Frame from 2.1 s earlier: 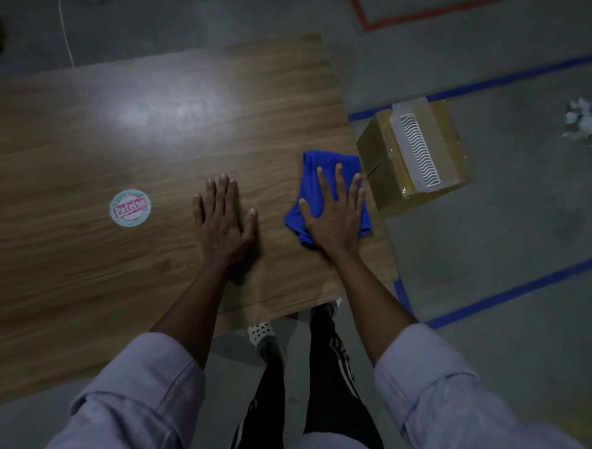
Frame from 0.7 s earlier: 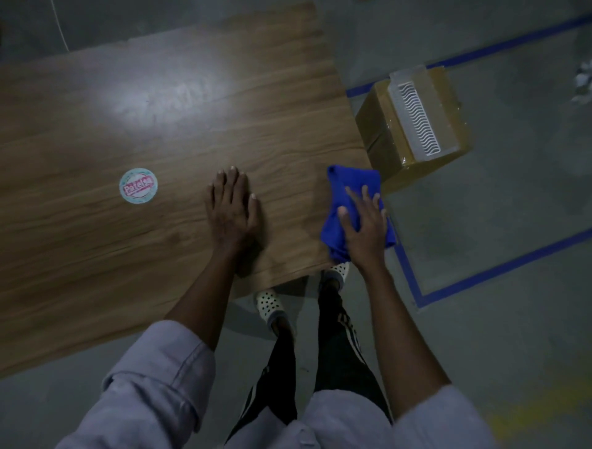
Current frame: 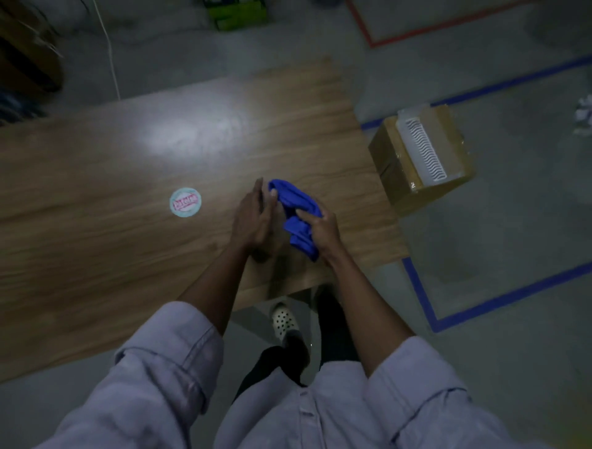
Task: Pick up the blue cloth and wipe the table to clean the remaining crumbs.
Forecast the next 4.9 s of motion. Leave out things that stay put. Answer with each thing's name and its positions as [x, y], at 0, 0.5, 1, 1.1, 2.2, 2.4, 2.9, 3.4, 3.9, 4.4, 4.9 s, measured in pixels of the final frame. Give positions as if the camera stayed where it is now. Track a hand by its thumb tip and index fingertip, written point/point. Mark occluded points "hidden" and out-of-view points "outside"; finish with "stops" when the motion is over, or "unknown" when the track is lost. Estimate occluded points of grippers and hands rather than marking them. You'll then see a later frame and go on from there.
blue cloth: [298, 215] [335, 203] [322, 176] [337, 167] [343, 146] [303, 149] [332, 133] [312, 147] [285, 125] [301, 103] [328, 116]
left hand: [273, 191]/[257, 178] [290, 224]/[278, 188] [284, 198]/[271, 178] [289, 188]/[275, 167] [281, 160]/[267, 141] [275, 162]/[262, 143] [277, 160]/[262, 144] [277, 143]/[262, 122] [267, 142]/[251, 129] [274, 142]/[257, 123] [325, 121]/[327, 100]
right hand: [296, 213]/[299, 202] [310, 215]/[326, 188] [322, 181]/[326, 157] [334, 171]/[343, 151] [325, 157]/[338, 135] [293, 170]/[292, 140] [313, 145]/[326, 121] [318, 148]/[319, 124] [276, 143]/[277, 114] [287, 117]/[291, 92] [313, 147]/[322, 115]

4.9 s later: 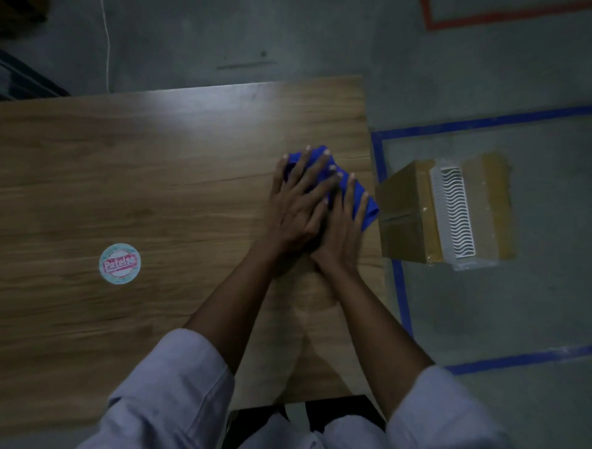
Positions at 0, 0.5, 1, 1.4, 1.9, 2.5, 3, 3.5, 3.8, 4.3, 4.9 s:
blue cloth: [331, 185] [311, 156] [329, 167] [344, 186] [262, 195] [281, 163] [317, 159] [345, 130] [268, 141] [344, 124] [255, 156]
left hand: [324, 198]/[334, 166] [302, 168]/[294, 134] [317, 179]/[315, 151] [262, 181]/[246, 150] [209, 160]/[206, 149] [242, 162]/[225, 144] [278, 185]/[269, 156] [230, 152]/[213, 119] [228, 158]/[215, 127] [223, 152]/[204, 118] [236, 198]/[222, 160]
right hand: [305, 216]/[325, 177] [310, 193]/[328, 155] [315, 202]/[333, 160] [323, 204]/[326, 159] [262, 200]/[258, 171] [253, 174]/[255, 144] [286, 173]/[290, 135] [315, 134]/[334, 108] [236, 158]/[240, 121] [310, 128]/[327, 92] [258, 189]/[229, 166]

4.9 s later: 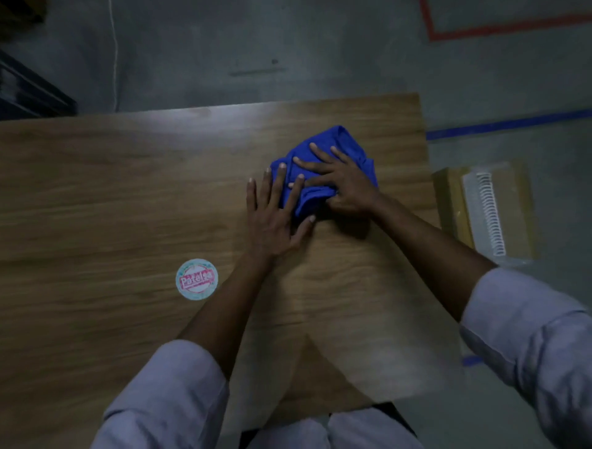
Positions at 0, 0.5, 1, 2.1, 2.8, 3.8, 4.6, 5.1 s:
blue cloth: [324, 171] [331, 212] [390, 182] [333, 206] [363, 145] [227, 135] [257, 219] [314, 212]
left hand: [310, 213]/[296, 176] [308, 250]/[298, 207] [286, 223]/[277, 196] [253, 210]/[239, 192] [236, 167]/[228, 138] [276, 158]/[277, 130] [259, 222]/[258, 203] [234, 199]/[226, 172]
right hand: [326, 203]/[297, 181] [316, 240]/[303, 216] [353, 192]/[368, 157] [330, 197]/[336, 188] [339, 146]/[352, 113] [339, 222]/[335, 203] [276, 220]/[298, 193] [278, 212]/[299, 181]

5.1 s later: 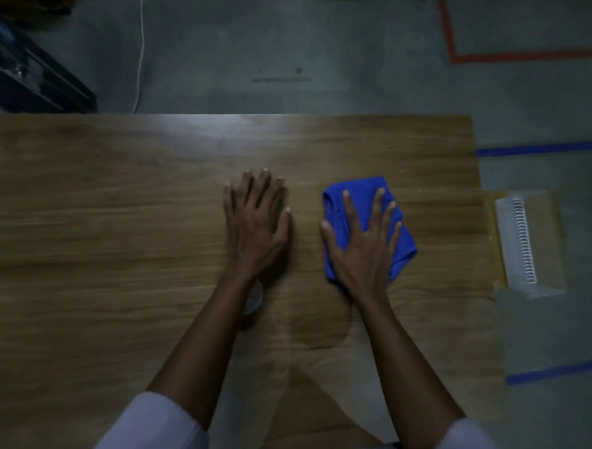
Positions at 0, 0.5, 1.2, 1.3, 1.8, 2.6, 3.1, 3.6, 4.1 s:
blue cloth: [366, 229] [326, 164] [420, 263] [412, 246] [326, 294] [335, 268] [470, 302] [387, 167] [356, 191]
left hand: [286, 210]/[278, 181] [274, 196]/[263, 170] [292, 295]/[290, 270] [295, 300]/[292, 274] [288, 296]/[274, 267] [293, 253]/[291, 237] [303, 310]/[301, 288] [294, 207]/[286, 182] [304, 209]/[291, 177]
right hand: [328, 226]/[351, 195] [321, 182]/[298, 156] [416, 260]/[421, 242] [406, 232]/[411, 209] [311, 308]/[298, 279] [325, 296]/[304, 265] [463, 299]/[466, 275] [353, 166]/[369, 140] [323, 208]/[332, 174]

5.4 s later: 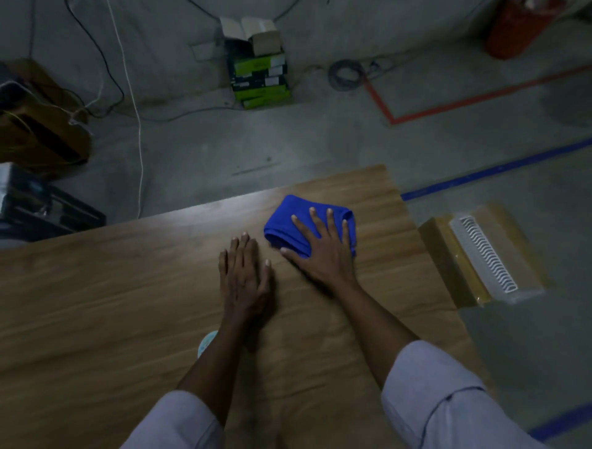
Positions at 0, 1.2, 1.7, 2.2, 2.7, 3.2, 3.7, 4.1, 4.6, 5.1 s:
blue cloth: [311, 228] [324, 267] [385, 311] [302, 383] [337, 377] [403, 400] outside outside outside outside
left hand: [264, 262]/[252, 241] [262, 316]/[250, 292] [262, 384]/[254, 350] [268, 412]/[252, 366] [286, 445]/[266, 390] outside/[267, 433] outside outside outside outside
right hand: [285, 250]/[298, 216] [298, 285]/[301, 255] [373, 309]/[380, 289] [293, 408]/[291, 382] [315, 405]/[310, 367] [392, 421]/[400, 387] outside outside/[333, 431] outside outside/[228, 432]

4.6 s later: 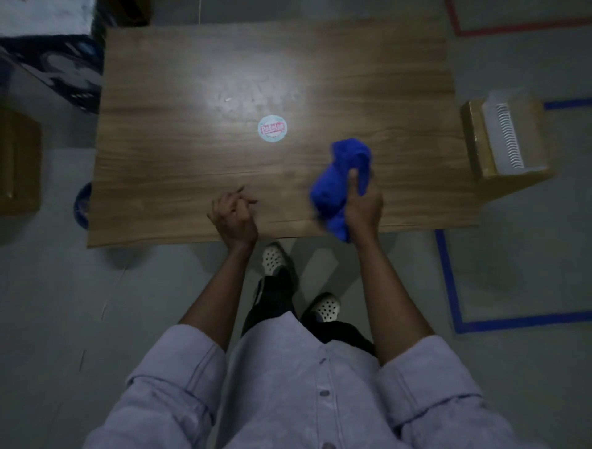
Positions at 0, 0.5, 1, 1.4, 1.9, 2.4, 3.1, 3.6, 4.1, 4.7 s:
blue cloth: [340, 185] [287, 185] [313, 191] [258, 166] [292, 131] [266, 132] [249, 98] [274, 86] [292, 86] [234, 81]
left hand: [242, 203]/[256, 202] [240, 203]/[238, 182] [230, 204]/[225, 182] [227, 173]/[221, 154] [228, 136]/[219, 118] [236, 124]/[242, 117] [212, 106]/[216, 91] [217, 87]/[215, 76] [220, 74]/[208, 63] [217, 84]/[207, 67]
right hand: [354, 172]/[350, 178] [267, 191]/[276, 169] [292, 199]/[316, 176] [239, 176]/[249, 150] [271, 134]/[282, 112] [269, 131]/[276, 109] [238, 101]/[247, 86] [257, 80]/[270, 57] [277, 90]/[286, 61] [226, 64]/[229, 58]

